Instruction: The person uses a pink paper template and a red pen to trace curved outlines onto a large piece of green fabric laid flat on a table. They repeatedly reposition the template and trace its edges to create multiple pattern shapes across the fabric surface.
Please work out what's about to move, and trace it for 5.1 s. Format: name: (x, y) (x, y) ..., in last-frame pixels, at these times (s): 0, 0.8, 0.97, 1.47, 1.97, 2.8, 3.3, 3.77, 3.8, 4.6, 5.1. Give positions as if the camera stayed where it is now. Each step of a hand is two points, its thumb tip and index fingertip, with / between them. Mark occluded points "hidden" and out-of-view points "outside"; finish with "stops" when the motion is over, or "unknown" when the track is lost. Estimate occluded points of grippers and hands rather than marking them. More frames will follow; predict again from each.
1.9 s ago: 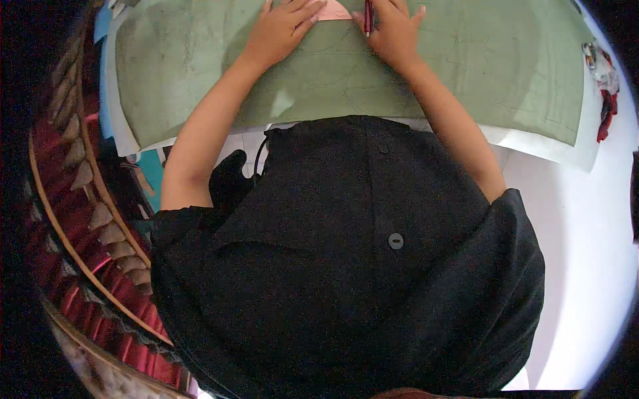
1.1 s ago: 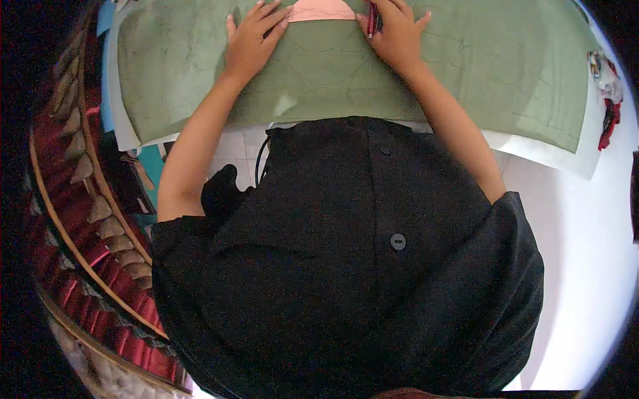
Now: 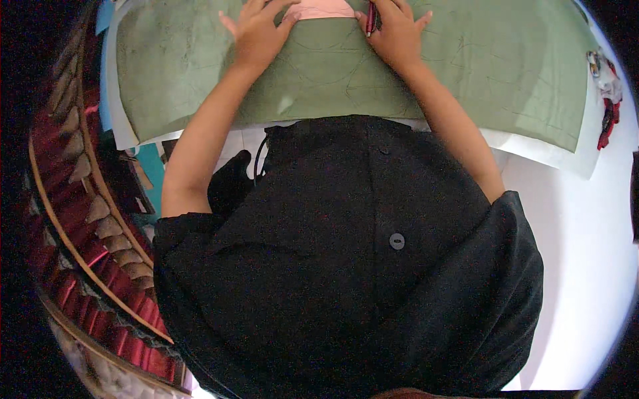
pink semicircular paper template: (321, 7) (322, 6) (322, 6) (313, 8) (302, 10) (322, 8) stops
red pen: (370, 15) outside outside (288, 5) (286, 10) hidden hidden (361, 3) (363, 3) (387, 7) (392, 9)
left hand: (288, 11)/(290, 5) (316, 42)/(328, 12) (318, 43)/(327, 13) (328, 49)/(326, 17) (332, 49)/(325, 17) (326, 42)/(326, 16) (319, 40)/(324, 14) (309, 38)/(323, 14) (308, 37)/(322, 14) (298, 3)/outside (297, 5)/outside
right hand: (362, 13)/outside outside outside outside outside outside outside outside outside (374, 7)/(381, 5) (378, 10)/(383, 8)

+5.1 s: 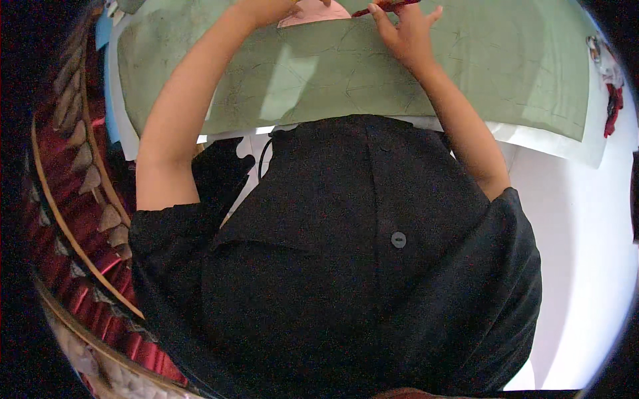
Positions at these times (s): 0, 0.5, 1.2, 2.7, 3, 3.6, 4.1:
red pen: (387, 6) (389, 6) (315, 13) (390, 14) (394, 15) (424, 15) (401, 17)
left hand: (293, 8)/(318, 1) (292, 9)/(320, 0) (308, 4)/outside (295, 9)/(319, 1) (295, 9)/(319, 2) (303, 16)/outside (316, 20)/(310, 3)
right hand: (373, 8)/(378, 6) (374, 8)/(380, 6) (299, 21)/(305, 10) (374, 17)/(381, 15) (378, 16)/(386, 13) (408, 17)/(404, 6) (387, 30)/(390, 14)

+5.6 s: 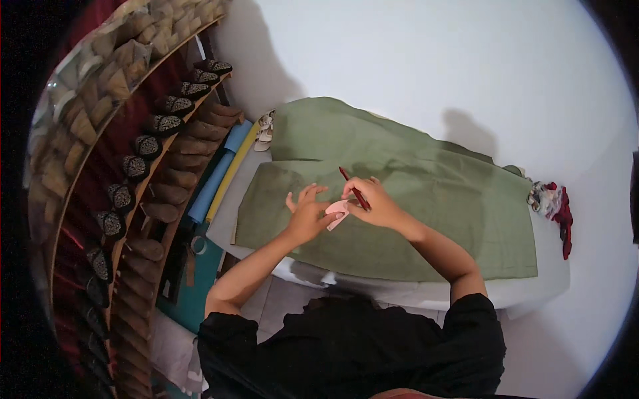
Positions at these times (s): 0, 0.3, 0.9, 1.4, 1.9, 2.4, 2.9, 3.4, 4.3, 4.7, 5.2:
pink semicircular paper template: (337, 212) (357, 219) (354, 203) (361, 217) (343, 214) (353, 211) (328, 229) (329, 229) (335, 226) stops
red pen: (354, 189) (378, 206) (375, 186) (387, 210) (387, 217) (386, 237) (389, 239) (391, 239) (364, 228) stops
left hand: (340, 218)/(331, 216) (356, 225)/(349, 207) (347, 192)/(345, 177) (354, 218)/(353, 214) (334, 213)/(333, 211) (344, 210)/(348, 208) (317, 234)/(323, 231) (318, 235)/(324, 231) (330, 230)/(329, 214) (333, 235)/(331, 219) (335, 235)/(336, 218)
right hand: (348, 203)/(350, 196) (371, 214)/(372, 210) (367, 193)/(369, 190) (378, 215)/(382, 212) (379, 229)/(382, 215) (379, 247)/(383, 233) (381, 249)/(386, 236) (382, 248)/(387, 235) (358, 237)/(359, 225) stops

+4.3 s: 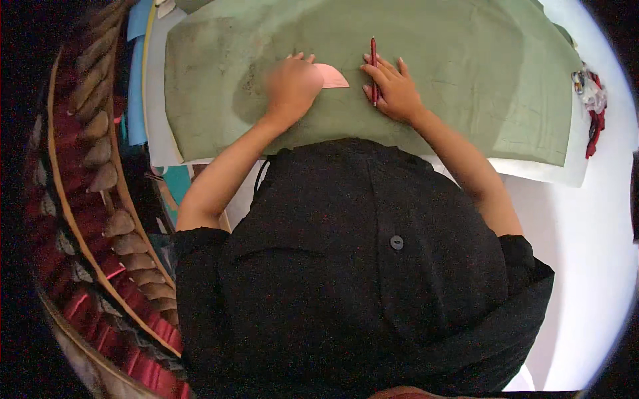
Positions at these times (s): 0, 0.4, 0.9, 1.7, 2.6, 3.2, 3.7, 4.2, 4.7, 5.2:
red pen: (374, 72) (375, 69) (377, 69) (376, 67) (373, 56) (371, 47) (363, 71) (362, 72) (381, 65) (375, 56)
left hand: (319, 83)/(310, 57) (326, 91)/(316, 65) (329, 91)/(324, 63) (296, 99)/(299, 80) (297, 99)/(299, 80) (307, 105)/(314, 83) (300, 93)/(304, 75) (300, 93)/(305, 75) (300, 101)/(307, 81) (323, 114)/(330, 91)

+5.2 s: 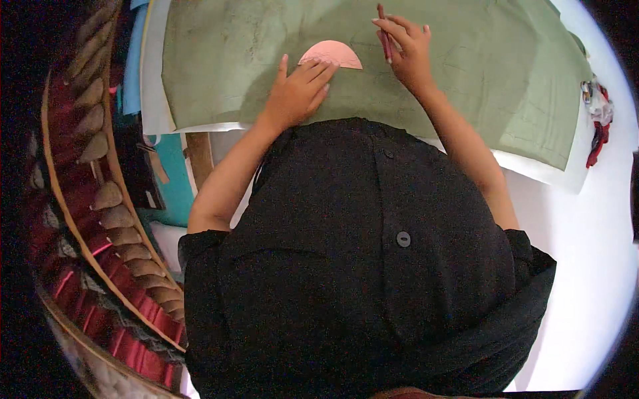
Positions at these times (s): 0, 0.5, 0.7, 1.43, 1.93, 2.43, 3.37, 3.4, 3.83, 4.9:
red pen: (384, 32) (324, 29) (312, 38) (314, 35) (325, 26) (357, 20) (389, 55) (389, 55) (394, 69) (348, 75)
left hand: (325, 87)/(335, 64) (334, 89)/(338, 67) (335, 90)/(338, 69) (334, 91)/(337, 68) (335, 88)/(336, 67) (334, 83)/(339, 66) (322, 58)/(333, 56) (321, 58)/(334, 53) (324, 55)/(339, 33) (324, 46)/(336, 18)
right hand: (380, 35)/(375, 22) (314, 42)/(315, 33) (308, 48)/(308, 39) (308, 48)/(309, 40) (318, 35)/(321, 30) (350, 29)/(351, 22) (377, 59)/(378, 52) (377, 61)/(379, 53) (381, 72)/(383, 62) (343, 81)/(339, 70)

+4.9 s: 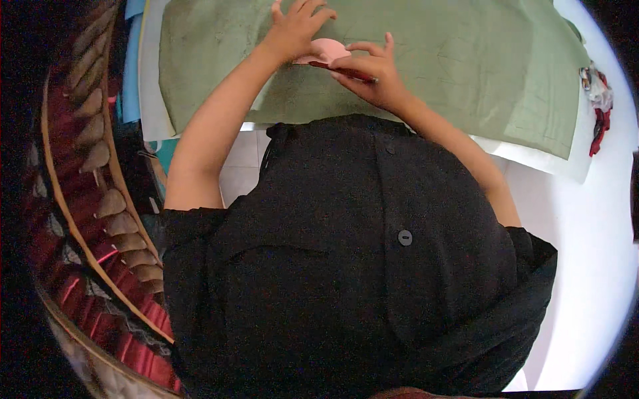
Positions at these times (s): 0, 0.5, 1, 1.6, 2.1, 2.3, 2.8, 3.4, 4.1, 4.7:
red pen: (341, 71) (322, 72) (321, 72) (350, 68) (374, 65) (378, 65) (385, 66) (387, 66) (389, 65) (395, 64)
right hand: (337, 77)/(332, 66) (318, 78)/(311, 67) (315, 78)/(310, 68) (345, 73)/(342, 63) (364, 71)/(364, 62) (369, 70)/(368, 62) (376, 71)/(376, 64) (377, 70)/(378, 64) (379, 68)/(380, 61) (384, 65)/(386, 58)

